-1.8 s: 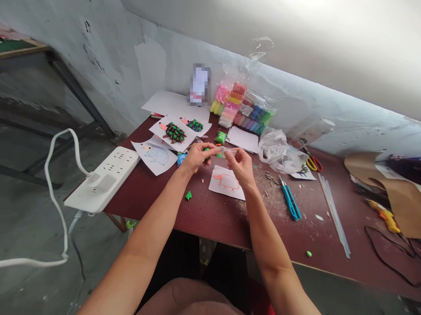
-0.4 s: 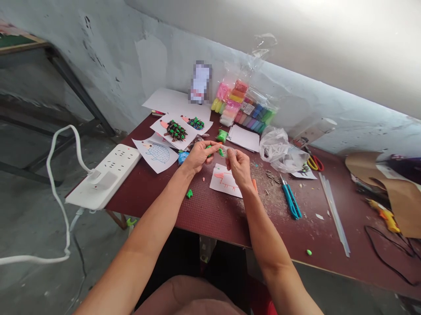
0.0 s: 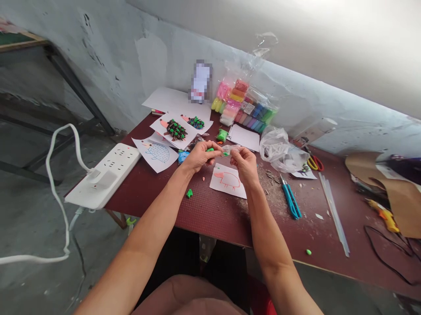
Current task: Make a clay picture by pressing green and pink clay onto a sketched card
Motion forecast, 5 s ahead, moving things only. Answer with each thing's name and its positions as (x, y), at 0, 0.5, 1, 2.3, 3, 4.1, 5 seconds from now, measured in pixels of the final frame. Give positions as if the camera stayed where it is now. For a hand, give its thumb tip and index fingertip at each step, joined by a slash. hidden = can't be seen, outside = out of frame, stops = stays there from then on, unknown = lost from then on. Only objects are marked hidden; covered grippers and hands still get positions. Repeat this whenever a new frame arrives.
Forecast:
left hand: (227, 153)/(221, 153) (227, 149)/(219, 150) (224, 145)/(218, 153) (230, 149)/(217, 150) (224, 149)/(218, 145) (217, 155)/(218, 151) (221, 152)/(218, 151)
right hand: (230, 148)/(233, 153) (221, 150)/(229, 154) (220, 151)/(225, 156) (222, 150)/(224, 155) (221, 154)/(225, 156) stops

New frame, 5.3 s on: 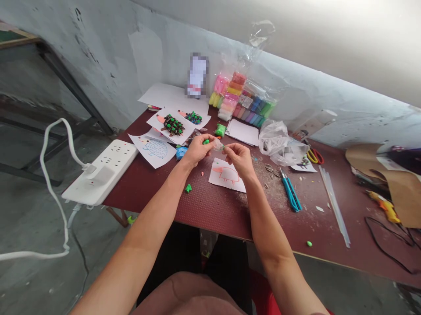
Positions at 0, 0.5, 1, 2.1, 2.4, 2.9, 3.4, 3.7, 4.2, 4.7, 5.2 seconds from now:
green clay lump: (206, 142) hidden hidden hidden (211, 144) (219, 148) (221, 151) (220, 152) (212, 145) (212, 147) hidden
small clear plastic wrapper: (219, 146) (205, 145) (210, 151) hidden hidden hidden hidden hidden hidden hidden hidden
left hand: (220, 144)/(217, 144) (200, 142)/(207, 140) (206, 148)/(209, 148) (209, 147)/(217, 144) (220, 147)/(220, 144) (222, 149)/(225, 143) (226, 147)/(229, 147) (225, 147)/(227, 146) (221, 147)/(220, 146) (220, 149)/(220, 151) (214, 157)/(220, 158)
right hand: (222, 145)/(224, 150) (223, 160)/(219, 159) (222, 160)/(219, 161) (229, 146)/(232, 153) (234, 154)/(232, 154) (233, 146)/(229, 144) (225, 149)/(218, 147) (223, 150)/(215, 146) (230, 161)/(229, 162) (235, 181)/(233, 183) (222, 176)/(219, 179)

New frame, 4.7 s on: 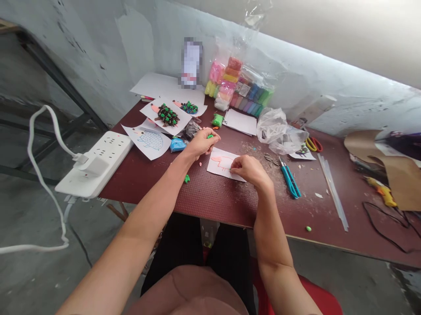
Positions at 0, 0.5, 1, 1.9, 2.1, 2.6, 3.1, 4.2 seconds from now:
green clay lump: (210, 136) hidden hidden (194, 124) (199, 126) (198, 130) hidden hidden
green clay packet: (218, 120) (218, 120) (218, 120) (218, 120) (219, 120) (217, 119) (221, 133) (225, 131)
left hand: (218, 138)/(218, 140) (212, 148)/(218, 148) (212, 146)/(217, 147) (200, 124)/(202, 117) (206, 126)/(209, 120) (211, 123)/(207, 118) (227, 127)/(222, 131) (223, 127)/(224, 131)
right hand: (234, 171)/(232, 173) (221, 166)/(218, 169) (225, 158)/(230, 159) (220, 127)/(217, 128) (220, 125)/(222, 119) (219, 113)/(215, 121) (227, 129)/(224, 134) (224, 132)/(227, 133)

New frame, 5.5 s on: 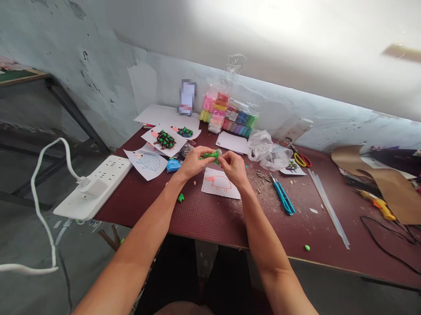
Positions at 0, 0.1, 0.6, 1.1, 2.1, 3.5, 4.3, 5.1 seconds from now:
left hand: (214, 159)/(215, 152) (214, 156)/(212, 148) (221, 162)/(213, 163) stops

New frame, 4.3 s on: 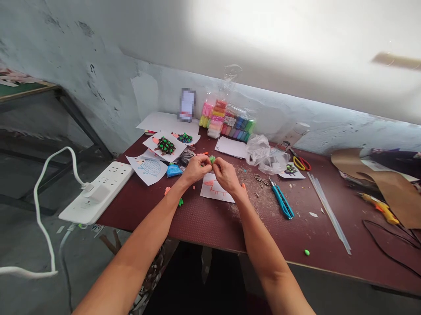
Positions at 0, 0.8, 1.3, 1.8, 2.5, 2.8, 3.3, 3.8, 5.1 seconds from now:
left hand: (209, 166)/(208, 169) (210, 165)/(209, 169) (207, 164)/(206, 168) (219, 161)/(210, 165) (207, 166)/(208, 169) (204, 162)/(206, 166) (209, 167)/(215, 152) (207, 166)/(212, 162) (210, 161)/(214, 160)
right hand: (213, 164)/(214, 170) (213, 165)/(215, 171) (211, 164)/(213, 170) (213, 163)/(214, 169) (211, 166)/(211, 171) (214, 164)/(215, 169) (221, 161)/(219, 165) (213, 165)/(211, 160) (212, 162)/(213, 164)

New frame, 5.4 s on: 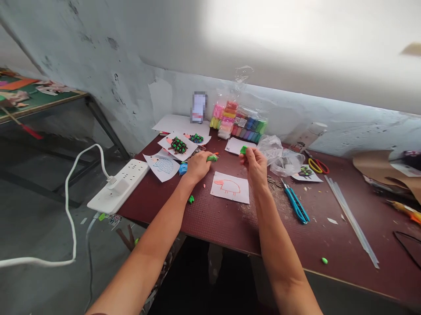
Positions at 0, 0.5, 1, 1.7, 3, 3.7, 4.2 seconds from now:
green clay lump: (243, 151) (236, 158) (231, 165) (224, 166) (227, 164) (223, 169) (227, 166)
left hand: (209, 160)/(214, 156) (213, 161)/(215, 155) (214, 157)/(215, 153) (227, 159)/(230, 153) (230, 167)/(229, 163) (228, 163)/(224, 165) (233, 172)/(227, 163)
right hand: (246, 146)/(243, 151) (235, 150)/(236, 160) (225, 164)/(231, 165) (221, 166)/(222, 167) (226, 166)/(227, 163) (225, 166)/(227, 169) (229, 162)/(232, 167)

